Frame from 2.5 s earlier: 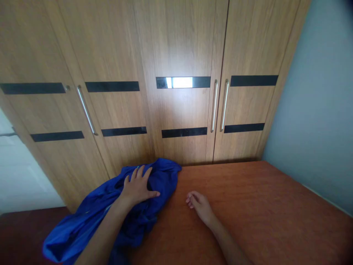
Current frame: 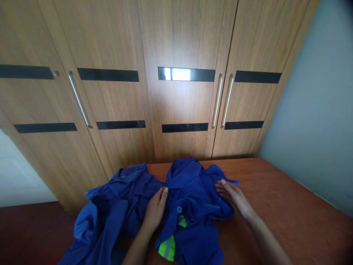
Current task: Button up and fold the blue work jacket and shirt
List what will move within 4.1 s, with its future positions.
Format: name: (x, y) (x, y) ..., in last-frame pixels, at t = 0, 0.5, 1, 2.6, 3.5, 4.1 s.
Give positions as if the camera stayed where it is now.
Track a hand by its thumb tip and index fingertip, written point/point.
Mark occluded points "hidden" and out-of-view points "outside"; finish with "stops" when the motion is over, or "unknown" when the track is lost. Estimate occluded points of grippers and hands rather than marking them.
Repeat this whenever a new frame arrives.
blue work jacket with neon reflective stripes: (192, 206) (190, 216) (200, 180) (210, 217) (211, 219) (203, 205)
left hand: (167, 190)/(168, 188) (183, 206)/(179, 185) (122, 157)/(124, 148) (164, 186)/(167, 182) (175, 195)/(174, 192) (157, 214)/(154, 199)
right hand: (223, 181)/(217, 184) (193, 197)/(189, 191) (237, 168)/(231, 162) (222, 174)/(225, 168) (236, 190)/(231, 189) (240, 185)/(244, 171)

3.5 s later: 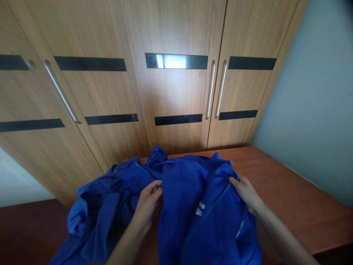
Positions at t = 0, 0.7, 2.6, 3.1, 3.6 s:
blue work jacket with neon reflective stripes: (203, 206) (195, 194) (194, 195) (206, 209) (185, 190)
left hand: (168, 186)/(167, 183) (149, 205)/(147, 191) unknown
right hand: (227, 178)/(223, 177) (231, 172)/(236, 160) (146, 245)/(149, 247) (187, 142)/(181, 131) (230, 114)/(225, 106)

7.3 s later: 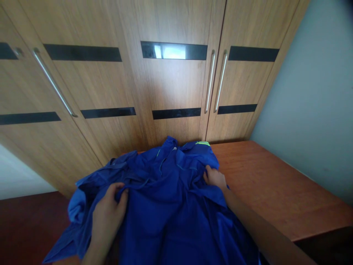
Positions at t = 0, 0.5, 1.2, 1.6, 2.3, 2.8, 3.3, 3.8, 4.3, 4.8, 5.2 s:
blue work jacket with neon reflective stripes: (175, 206) (176, 197) (194, 193) (192, 191) (191, 194) (186, 197) stops
left hand: (126, 189)/(125, 186) (143, 148)/(140, 137) (177, 223)/(182, 199) (165, 219)/(178, 204) (177, 206)/(175, 199) (155, 186)/(156, 190) (161, 189)/(161, 188) (177, 204)/(178, 201) (178, 210)/(175, 213) (180, 208)/(178, 206) (178, 202)/(176, 201)
right hand: (206, 173)/(207, 172) (198, 161)/(199, 160) (219, 142)/(217, 144) (186, 206)/(185, 208) (187, 205)/(187, 205) (196, 190)/(195, 194) (191, 191)/(188, 191) (189, 201)/(181, 197) (190, 206)/(185, 210) (188, 210)/(187, 213) (185, 204)/(183, 207)

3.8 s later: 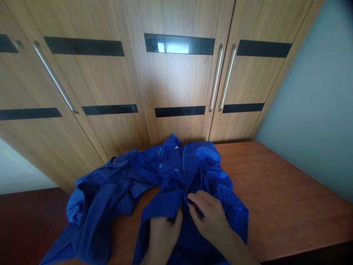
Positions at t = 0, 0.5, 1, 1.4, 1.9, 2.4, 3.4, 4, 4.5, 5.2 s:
left hand: (180, 207)/(181, 204) (181, 214)/(178, 217) (184, 212)/(181, 210) (181, 206)/(179, 204) (180, 212)/(181, 215) (184, 211)/(182, 208) (182, 210)/(184, 210) (183, 211)/(184, 209) (181, 213)/(180, 214) (181, 219)/(183, 219)
right hand: (193, 204)/(185, 200) (194, 210)/(189, 214) (192, 214)/(191, 218) (189, 207)/(186, 210) (188, 205)/(187, 208) (187, 208)/(187, 211) (191, 208)/(186, 202) (189, 207)/(184, 210) (191, 211)/(188, 213) (193, 212)/(191, 215)

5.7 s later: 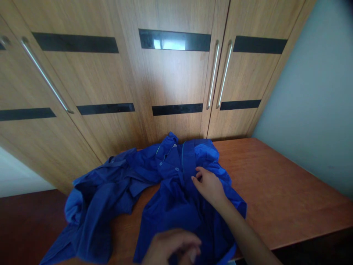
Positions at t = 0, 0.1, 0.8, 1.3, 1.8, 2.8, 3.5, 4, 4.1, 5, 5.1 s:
blue work jacket with neon reflective stripes: (186, 197) (187, 197) (184, 194) (188, 192) stops
right hand: (194, 177)/(194, 170) (193, 175)/(192, 166) (189, 175)/(190, 170) (194, 172)/(194, 170) (184, 188)/(178, 178) (196, 171)/(195, 166) (194, 173)/(194, 166) (191, 176)/(192, 178) (192, 175)/(192, 175) (190, 184)/(185, 183) (190, 185)/(185, 184)

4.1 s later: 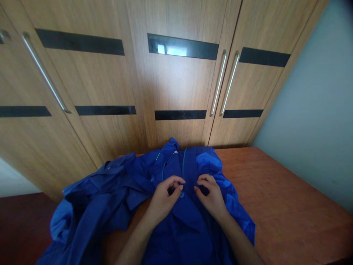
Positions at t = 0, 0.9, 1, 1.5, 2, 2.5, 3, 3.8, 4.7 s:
left hand: (182, 186)/(185, 185) (184, 186)/(188, 183) (185, 188)/(189, 185) (188, 191)/(191, 187) (189, 192)/(188, 195) (184, 190)/(184, 191) (185, 194)/(188, 195) stops
right hand: (196, 187)/(196, 187) (194, 197)/(188, 196) (193, 198)/(188, 196) (189, 195)/(190, 197) (192, 191)/(196, 196) (190, 191)/(193, 195) (190, 191)/(191, 191) (191, 191)/(192, 194) (192, 194)/(187, 191)

